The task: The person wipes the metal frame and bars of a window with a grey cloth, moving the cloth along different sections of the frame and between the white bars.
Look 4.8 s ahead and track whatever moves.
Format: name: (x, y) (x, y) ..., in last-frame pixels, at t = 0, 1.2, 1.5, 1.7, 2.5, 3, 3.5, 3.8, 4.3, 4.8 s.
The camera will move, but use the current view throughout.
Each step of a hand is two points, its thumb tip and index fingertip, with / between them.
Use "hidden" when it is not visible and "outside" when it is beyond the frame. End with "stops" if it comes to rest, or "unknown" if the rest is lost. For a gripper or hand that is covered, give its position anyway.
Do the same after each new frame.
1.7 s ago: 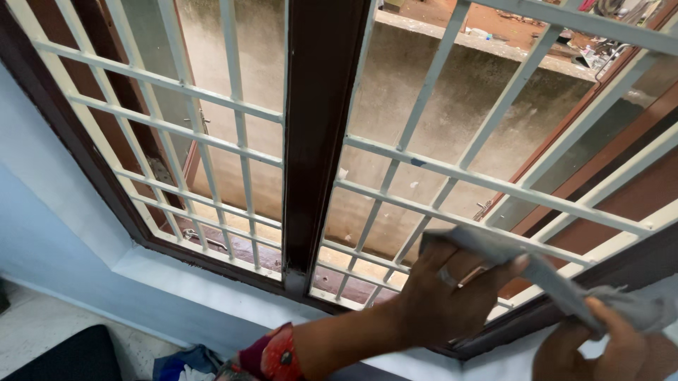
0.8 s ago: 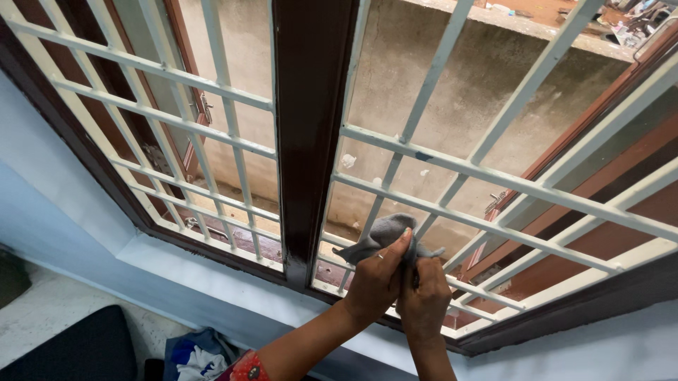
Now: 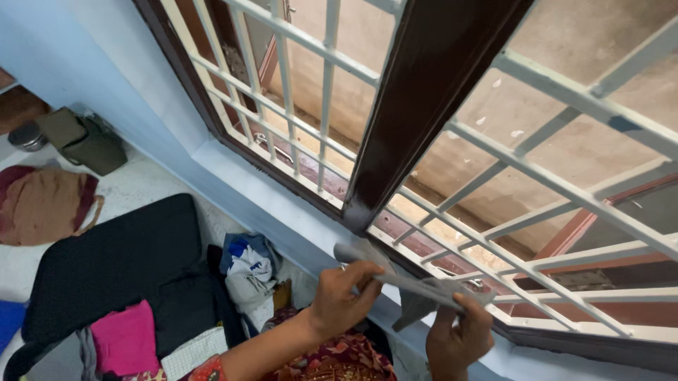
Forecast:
grey cloth: (413, 290) (357, 227) (356, 222) (349, 220) (332, 215) (399, 259) (400, 244) (420, 274) (446, 280) (459, 282)
left hand: (384, 282)/(384, 268) (336, 232)/(343, 205) (331, 229)/(341, 198) (329, 224)/(340, 197) (318, 223)/(326, 202) (378, 254)/(391, 241) (377, 264)/(387, 245) (397, 280)/(410, 253) (413, 297)/(429, 282) (429, 297)/(445, 280)
right hand: (446, 296)/(460, 294) (350, 258)/(360, 236) (347, 248)/(357, 234) (346, 241)/(354, 234) (331, 241)/(338, 231) (399, 273)/(407, 267) (389, 268)/(397, 257) (411, 287)/(425, 280) (433, 291)/(444, 283) (441, 298)/(455, 291)

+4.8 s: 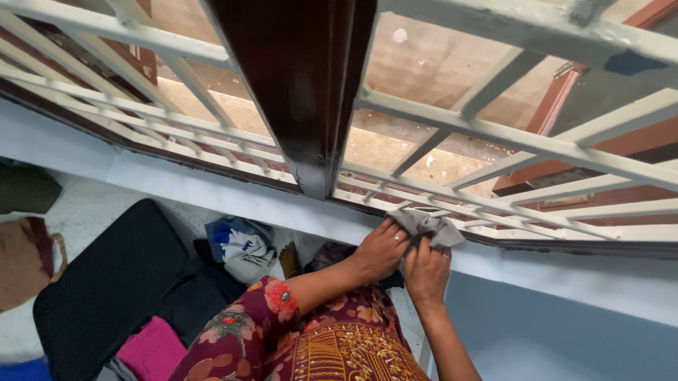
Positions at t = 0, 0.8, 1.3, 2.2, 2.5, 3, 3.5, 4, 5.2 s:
grey cloth: (425, 228) (347, 218) (297, 212) (317, 203) (304, 210) (270, 200) (216, 188) (190, 182) (113, 173)
left hand: (400, 254)/(411, 232) (332, 246)/(335, 225) (292, 219)/(282, 198) (302, 208)/(295, 196) (297, 211)/(292, 201) (271, 204)/(271, 193) (225, 196)/(227, 180) (189, 195)/(187, 172) (114, 175)/(93, 160)
right hand: (412, 248)/(424, 236) (345, 253)/(348, 234) (313, 236)/(311, 217) (316, 220)/(321, 206) (310, 228)/(313, 212) (284, 229)/(279, 202) (236, 217)/(226, 191) (208, 214)/(196, 193) (141, 186)/(124, 172)

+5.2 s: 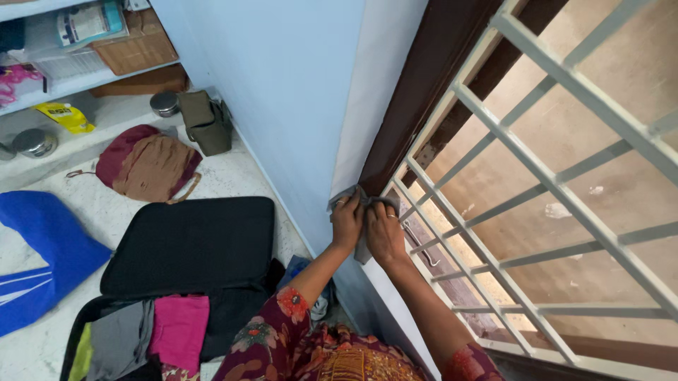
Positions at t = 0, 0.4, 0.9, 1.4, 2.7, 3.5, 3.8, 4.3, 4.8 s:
grey cloth: (364, 202) (363, 162) (376, 138) (417, 69) (428, 192) (493, 89) (495, 109) (620, 247) (648, 346)
left hand: (362, 203)/(360, 185) (379, 171)/(379, 151) (401, 152)/(403, 124) (444, 104)/(448, 79) (438, 201)/(445, 186) (475, 125)/(484, 89) (476, 125)/(492, 102) (594, 264)/(637, 244) (632, 286)/(666, 275)
right hand: (373, 224)/(372, 207) (369, 212)/(381, 183) (380, 198)/(401, 166) (430, 151)/(452, 103) (448, 217)/(455, 209) (475, 138)/(502, 102) (488, 148)/(503, 110) (646, 289)/(659, 260) outside

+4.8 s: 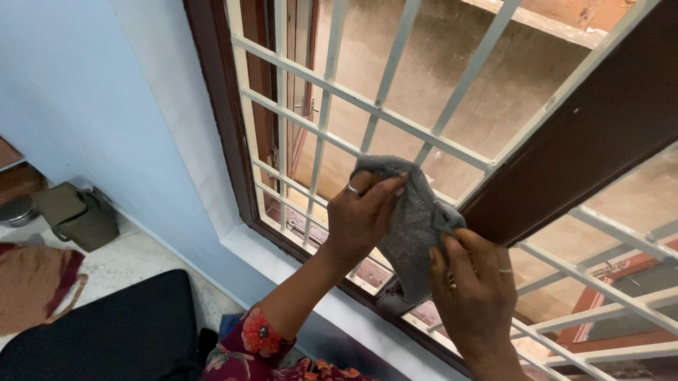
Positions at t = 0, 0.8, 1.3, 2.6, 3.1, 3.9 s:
grey cloth: (414, 224) (418, 193) (354, 134) (276, 155) (279, 191) (289, 232)
left hand: (394, 191)/(401, 175) (376, 140)/(377, 133) (315, 110)/(318, 105) (265, 165)/(268, 152) (271, 206)/(274, 195) (283, 245)/(285, 238)
right hand: (435, 251)/(447, 238) (462, 162)/(460, 161) (373, 136)/(395, 131) (282, 183)/(278, 172) (291, 213)/(286, 198) (298, 256)/(295, 244)

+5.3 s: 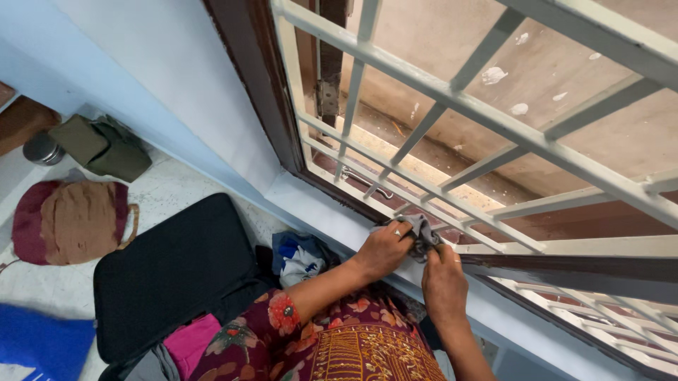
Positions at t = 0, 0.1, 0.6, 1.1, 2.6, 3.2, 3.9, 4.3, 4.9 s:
grey cloth: (421, 233) (426, 234) (428, 236) (474, 307) (605, 320) (634, 329) outside (632, 311) (657, 282)
left hand: (406, 247)/(410, 241) (410, 250)/(413, 239) (415, 243)/(417, 227) (460, 302)/(459, 288) (582, 351)/(585, 341) (637, 362)/(645, 335) outside (614, 335)/(626, 325) (628, 287)/(641, 277)
right hand: (430, 261)/(431, 249) (429, 261)/(435, 248) (437, 250)/(449, 234) (493, 316)/(499, 308) (618, 348)/(641, 332) (643, 339)/(651, 330) outside (625, 326)/(638, 320) (656, 305)/(677, 292)

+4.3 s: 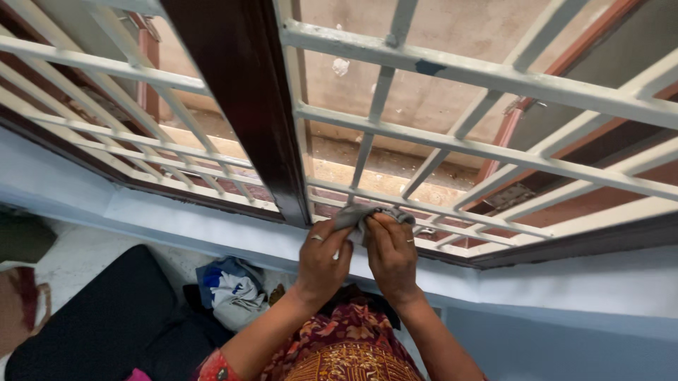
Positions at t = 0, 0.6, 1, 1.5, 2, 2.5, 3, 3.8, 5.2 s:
grey cloth: (367, 218) (346, 184) (417, 210) (515, 222) (554, 219) (510, 223) (405, 172) (654, 195) (285, 190)
left hand: (349, 242)/(354, 229) (328, 195)/(325, 183) (387, 223)/(398, 214) (480, 240)/(506, 211) (539, 217)/(554, 196) (464, 212)/(464, 198) (373, 169)/(383, 154) (575, 189)/(583, 179) (281, 212)/(283, 201)
right hand: (376, 234)/(379, 225) (362, 204)/(358, 187) (433, 223)/(436, 213) (512, 235)/(528, 225) (548, 212)/(591, 198) (565, 203)/(585, 210) (422, 176)/(421, 150) outside (299, 212)/(291, 206)

